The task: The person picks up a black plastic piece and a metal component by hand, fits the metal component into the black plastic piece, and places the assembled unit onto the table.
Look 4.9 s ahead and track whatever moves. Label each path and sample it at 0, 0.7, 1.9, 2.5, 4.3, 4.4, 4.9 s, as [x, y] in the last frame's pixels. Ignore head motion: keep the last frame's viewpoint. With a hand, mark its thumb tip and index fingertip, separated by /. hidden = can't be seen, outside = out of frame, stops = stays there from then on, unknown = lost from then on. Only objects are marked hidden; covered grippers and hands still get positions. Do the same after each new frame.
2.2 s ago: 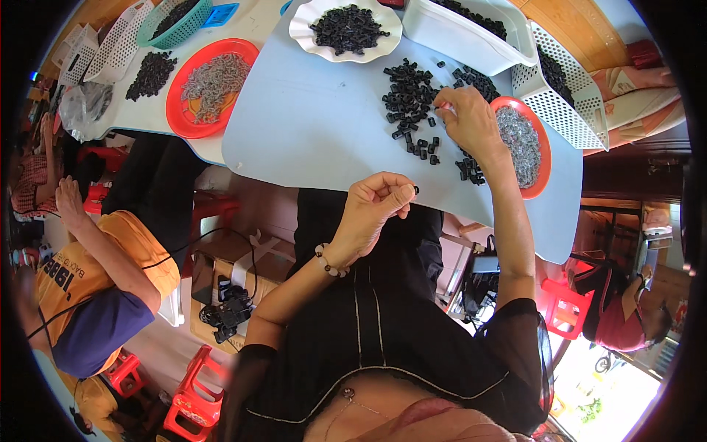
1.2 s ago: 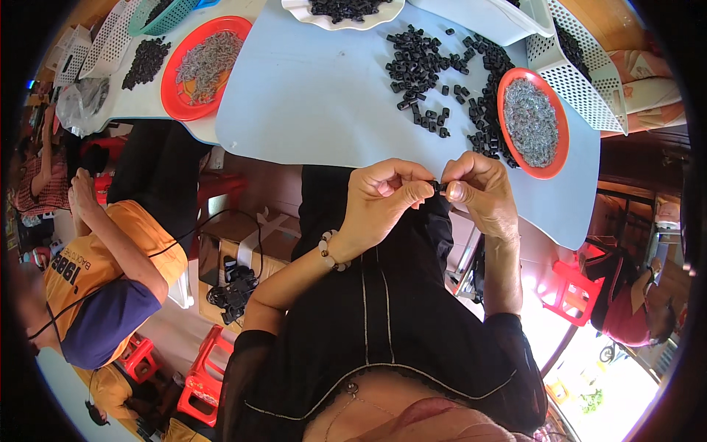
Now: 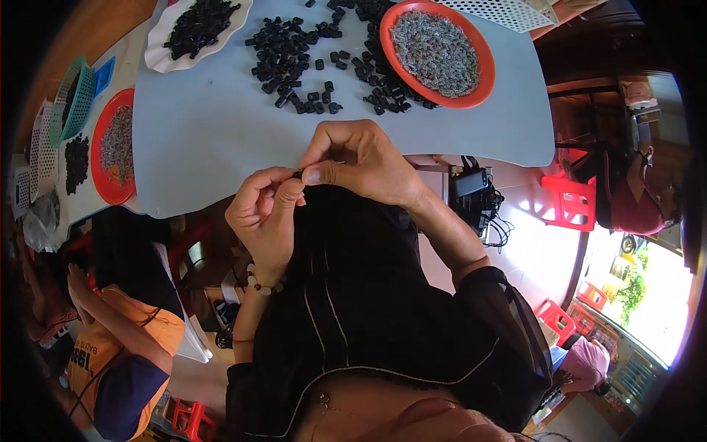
small black plastic piece: [297, 176] [296, 183] hidden [318, 179] [323, 165] [325, 162] hidden
black plastic cap: [302, 173] [299, 180] hidden [323, 176] [325, 159] [327, 157] hidden
left hand: [297, 181]/[292, 172] [299, 188]/[295, 176] [304, 184]/[300, 177] [318, 181]/[306, 171] [328, 179]/[300, 147] [326, 177]/[301, 149] [308, 164]/[306, 159]
right hand: [308, 177]/[311, 170] [306, 182]/[314, 178] [314, 189]/[318, 181] [327, 163]/[301, 175] [327, 153]/[328, 151] [329, 148]/[330, 147] outside

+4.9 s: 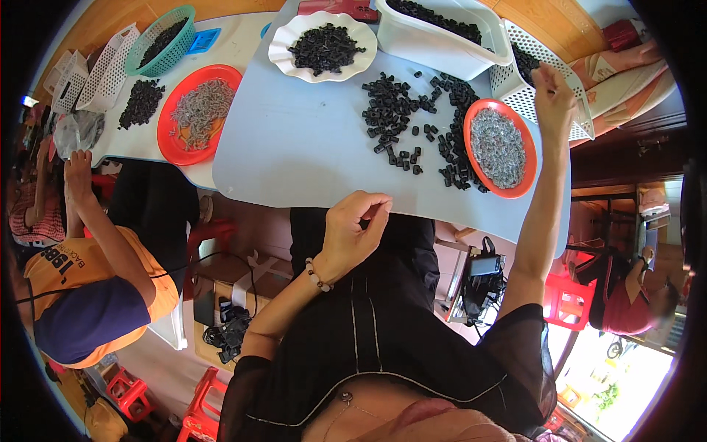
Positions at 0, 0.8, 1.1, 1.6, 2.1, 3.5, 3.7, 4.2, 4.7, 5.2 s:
small black plastic piece: hidden [428, 131] [407, 178] [385, 189] [380, 192] [407, 197] [412, 197] [419, 194] [448, 180] [438, 188]
small metal component: hidden hidden hidden hidden hidden hidden hidden [510, 127] [472, 134] hidden
left hand: [388, 204]/[387, 200] [388, 197]/[387, 187] [402, 184]/[405, 172] [377, 189]/[387, 182] [373, 189]/[383, 183] [403, 201]/[405, 194] [407, 199]/[409, 193] [416, 197]/[418, 192] [442, 181]/[447, 177] [435, 192]/[438, 181]
right hand: [539, 71]/[541, 64] [436, 139]/[433, 126] [411, 183]/[408, 169] [415, 155]/[409, 144] [482, 125]/[480, 114] [495, 146]/[495, 143] [504, 134]/[500, 132] [519, 128]/[506, 124] [480, 134]/[471, 135] [440, 153]/[441, 143]

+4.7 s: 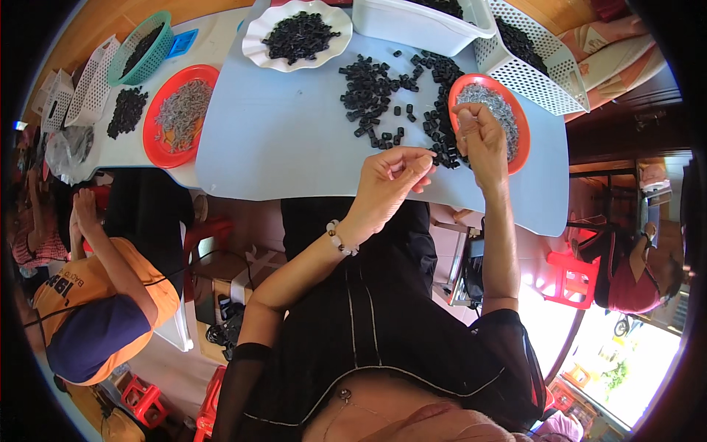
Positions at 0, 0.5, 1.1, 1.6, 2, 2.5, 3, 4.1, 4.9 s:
small black plastic piece: [433, 160] [422, 168] [406, 170] [377, 172] [366, 178] [368, 177] [368, 178] [385, 207] [389, 215]
left hand: [426, 161]/[432, 157] [420, 173]/[422, 162] [404, 175]/[406, 163] [375, 179]/[377, 165] [366, 186]/[368, 175] [366, 184]/[369, 176] [366, 183]/[369, 175] [384, 216]/[383, 200] [384, 218]/[383, 209]
right hand: [465, 110]/[456, 112] [422, 132]/[422, 122] [417, 136]/[409, 131] [418, 126]/[417, 123] [379, 127]/[375, 118] [399, 115]/[396, 110] [377, 118]/[373, 114] [405, 205]/[407, 199] [400, 215]/[401, 214]

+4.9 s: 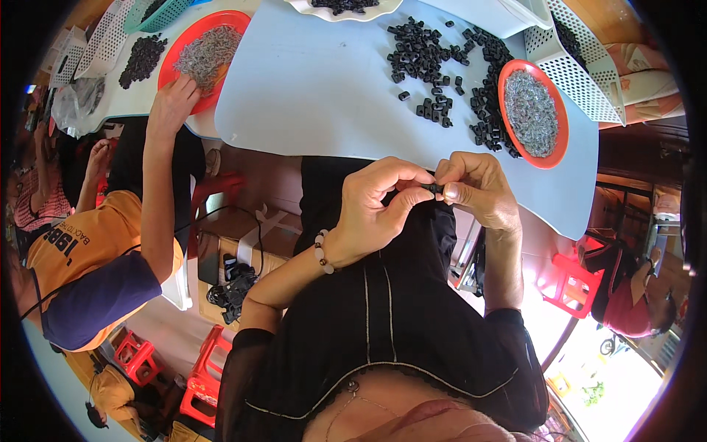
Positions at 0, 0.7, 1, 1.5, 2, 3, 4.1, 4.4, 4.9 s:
small black plastic piece: [431, 188] [424, 192] [425, 192] [426, 180] [424, 176] [424, 179] [419, 173] [417, 171] [430, 177]
black plastic cap: [440, 190] [430, 192] [432, 192] [435, 181] [452, 179] [435, 178] [427, 172] [424, 171] [439, 177]
left hand: [424, 190]/[426, 181] [413, 188]/[419, 183] [415, 190]/[418, 184] [427, 189]/[426, 173] [425, 184]/[424, 173] [425, 187]/[424, 173] [408, 182]/[411, 178] [413, 177]/[412, 165] [430, 184]/[432, 170]
right hand: [444, 190]/[442, 189] [432, 194]/[436, 192] [433, 193]/[435, 190] [436, 191]/[438, 176] [448, 185]/[453, 176] [446, 172]/[445, 181] [418, 185]/[429, 187] [434, 166]/[425, 171] [455, 166]/[418, 172]

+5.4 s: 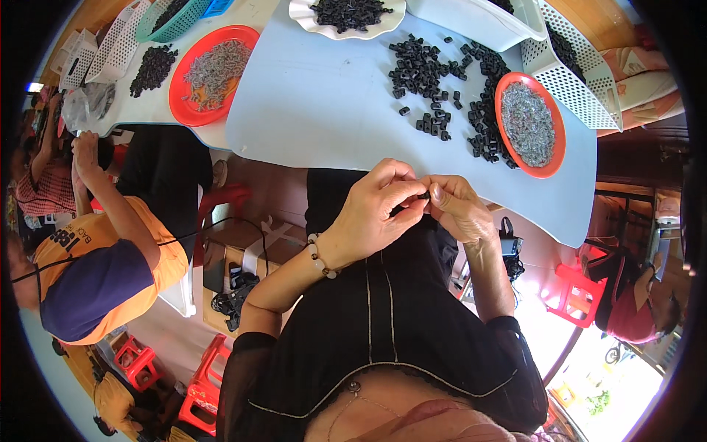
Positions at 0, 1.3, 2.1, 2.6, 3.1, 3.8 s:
small black plastic piece: hidden hidden [439, 100] [427, 153] [426, 160] [434, 160]
left hand: [422, 203]/[425, 188] [416, 161]/[416, 157] [415, 154]/[415, 147] [423, 155]/[426, 151] [422, 161]/[425, 157] [431, 162]/[433, 157]
right hand: [438, 183]/[412, 195] [566, 45]/[569, 42] [451, 104]/[449, 95] [447, 154]/[444, 139] [527, 123]/[529, 114] [535, 114]/[535, 117]

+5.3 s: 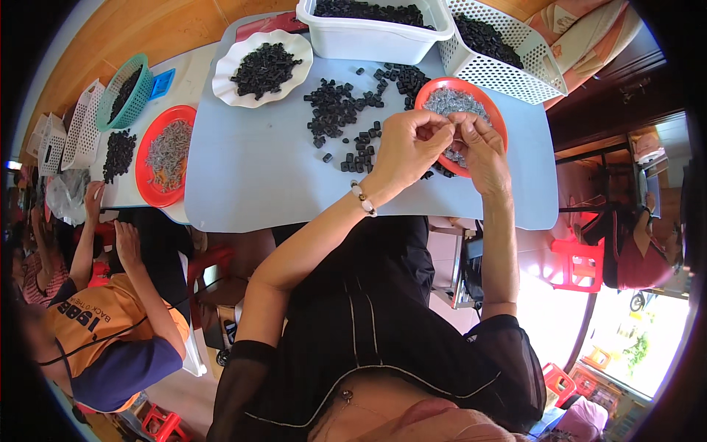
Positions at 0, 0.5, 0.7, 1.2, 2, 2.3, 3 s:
small black plastic piece: [453, 125] [452, 125] [445, 124] [405, 165] [354, 190] [347, 193] [340, 192]
small metal component: [458, 126] [457, 125] [458, 118] [417, 154] [356, 190] hidden hidden
left hand: [454, 132]/[453, 131] [450, 131]/[447, 130] [441, 128]/[443, 130] [395, 165]/[403, 159] [346, 195]/[351, 186] [344, 197]/[348, 189] [334, 197]/[339, 189]
right hand: [469, 122]/[456, 123] [460, 124]/[454, 128] [464, 121]/[460, 120] [419, 153]/[420, 152] [364, 187]/[361, 182] [361, 196]/[357, 186] [369, 139]/[366, 135]

